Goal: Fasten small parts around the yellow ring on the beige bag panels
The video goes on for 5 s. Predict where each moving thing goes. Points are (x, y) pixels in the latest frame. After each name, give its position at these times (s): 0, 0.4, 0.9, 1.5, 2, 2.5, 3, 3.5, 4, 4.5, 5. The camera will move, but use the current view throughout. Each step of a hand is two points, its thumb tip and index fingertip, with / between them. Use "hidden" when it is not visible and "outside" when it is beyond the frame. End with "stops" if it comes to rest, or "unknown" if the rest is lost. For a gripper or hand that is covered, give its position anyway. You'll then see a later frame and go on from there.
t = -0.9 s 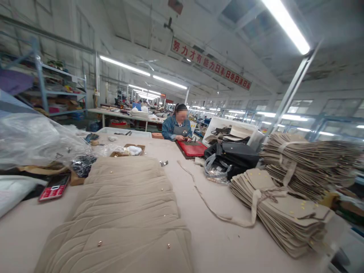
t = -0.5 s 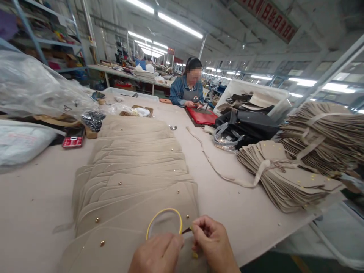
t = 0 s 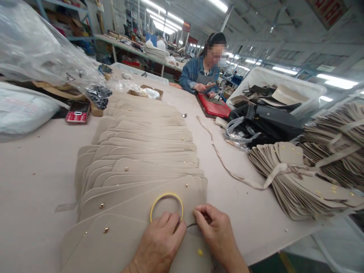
yellow tape roll: (167, 212) (166, 212) (167, 212) (160, 214) (167, 220) (168, 218) (170, 214) (169, 215) (169, 213) (169, 213) (159, 203)
beige bag panel with gold studs: (139, 245) (139, 245) (139, 245) (129, 241) (136, 248) (136, 248) (136, 248) (136, 248) (136, 248) (136, 248) (130, 237)
left hand: (177, 232)/(182, 230) (177, 228)/(182, 232) (178, 234)/(181, 232) (173, 228)/(178, 229) (181, 240)/(186, 213) (178, 238)/(185, 235) (179, 232)/(189, 235) (179, 236)/(184, 238) (176, 234)/(182, 238) (177, 231)/(182, 232) (168, 221)/(178, 215)
right hand: (196, 211)/(194, 217) (197, 209)/(199, 205) (196, 211)/(193, 215) (201, 236)/(196, 240) (195, 234)/(189, 230) (196, 235)/(189, 242) (191, 227)/(189, 234) (196, 208)/(194, 214) (194, 207)/(192, 206) (194, 213)/(191, 217) (202, 209)/(199, 213)

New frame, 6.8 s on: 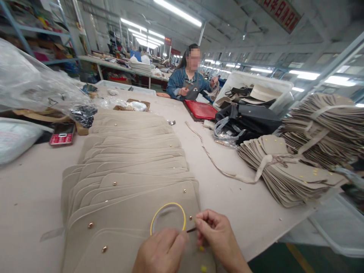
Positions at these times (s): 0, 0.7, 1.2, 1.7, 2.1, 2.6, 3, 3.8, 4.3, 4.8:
yellow tape roll: (168, 221) (163, 220) (164, 219) (150, 217) (155, 226) (156, 221) (163, 217) (164, 216) (159, 221) (153, 214)
beige bag panel with gold studs: (135, 258) (135, 258) (135, 258) (120, 256) (125, 261) (125, 261) (125, 261) (125, 261) (125, 261) (114, 259)
left hand: (179, 241)/(185, 239) (172, 240)/(179, 238) (170, 238)/(177, 239) (155, 238)/(171, 224) (169, 244)/(172, 217) (168, 235)/(175, 240) (174, 234)/(180, 236) (169, 237)/(177, 237) (165, 235)/(174, 238) (158, 230)/(172, 219)
right hand: (192, 219)/(192, 226) (192, 216)/(191, 213) (192, 218)/(188, 222) (194, 234)/(192, 240) (179, 234)/(173, 230) (183, 230)/(179, 237) (190, 205)/(190, 210) (191, 208)/(189, 211) (192, 202)/(191, 198) (198, 233)/(192, 236)

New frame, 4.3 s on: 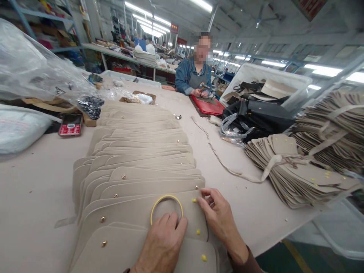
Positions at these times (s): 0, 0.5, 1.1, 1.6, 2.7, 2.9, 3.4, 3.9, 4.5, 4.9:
yellow tape roll: (167, 214) (163, 209) (172, 214) (172, 213) (162, 206) (164, 209) (170, 211) (172, 215) (170, 214) (168, 215)
beige bag panel with gold studs: (138, 254) (126, 249) (136, 255) stops
left hand: (172, 228)/(181, 232) (168, 224)/(181, 214) (183, 231)/(187, 210) (180, 231)/(188, 236) (172, 222)/(177, 224) (171, 225)/(178, 228) (180, 229)/(189, 216) (184, 234)/(190, 222) (184, 230)/(188, 238) (175, 233)/(182, 239)
right hand: (200, 198)/(198, 193) (206, 228)/(200, 231) (192, 225)/(185, 229) (193, 212)/(193, 220) (197, 203)/(196, 206) (195, 203)/(191, 205) (198, 209)/(193, 207) (193, 230)/(188, 237) (201, 220)/(200, 227) (199, 231)/(196, 239)

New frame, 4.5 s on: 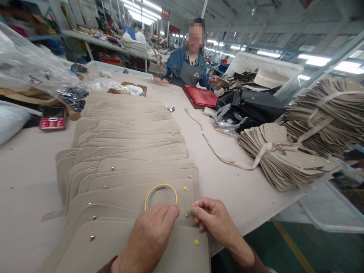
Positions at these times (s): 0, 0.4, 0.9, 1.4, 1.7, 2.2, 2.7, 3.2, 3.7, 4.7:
yellow tape roll: (161, 202) (160, 204) (160, 204) (161, 204) (159, 198) (167, 201) (164, 201) (156, 185) (158, 197) (157, 199)
beige bag panel with gold studs: (130, 248) (130, 248) (130, 248) (130, 248) (130, 228) (145, 240) stops
left hand: (174, 216)/(178, 222) (167, 220)/(174, 224) (167, 220)/(173, 223) (168, 217)/(173, 223) (164, 213)/(175, 213) (180, 216)/(184, 194) (173, 215)/(178, 223) (169, 191)/(172, 191) (170, 208)/(175, 212) (169, 208)/(173, 214)
right hand: (192, 206)/(191, 212) (190, 216)/(188, 223) (190, 216)/(187, 206) (188, 216)/(186, 220) (189, 223)/(190, 228) (186, 211)/(180, 211) (189, 215)/(184, 219) (201, 193)/(198, 198) (195, 203)/(194, 210) (194, 208)/(192, 212)

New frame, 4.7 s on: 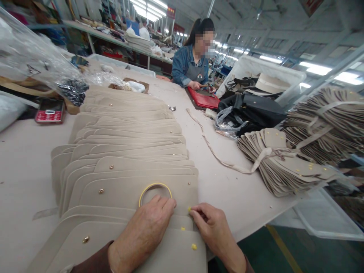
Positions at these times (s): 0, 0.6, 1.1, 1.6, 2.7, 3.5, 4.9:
yellow tape roll: (156, 200) (162, 196) hidden hidden (157, 192) (159, 193) (154, 189)
left hand: (168, 211)/(172, 217) (175, 210)/(183, 193) unknown
right hand: (193, 212)/(190, 216) (190, 206)/(184, 201) (170, 205)/(174, 207) (194, 189)/(192, 194) (191, 191)/(188, 194) (186, 201)/(183, 199) (183, 184)/(180, 188)

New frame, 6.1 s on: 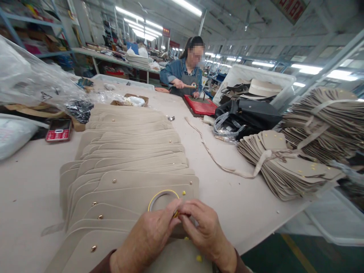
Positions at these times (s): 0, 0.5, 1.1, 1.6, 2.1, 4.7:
yellow tape roll: (164, 207) (161, 205) (160, 214) (160, 214) (161, 215) (169, 195)
left hand: (177, 220)/(182, 202) (173, 218)/(177, 225) (172, 227)/(175, 233) (168, 230)/(174, 236) (167, 234)/(175, 240) (179, 212)/(182, 216)
right hand: (184, 217)/(178, 217) (184, 210)/(182, 216) (189, 222)/(187, 228) (188, 224)/(183, 219) (188, 226)/(185, 230) (200, 193)/(199, 199)

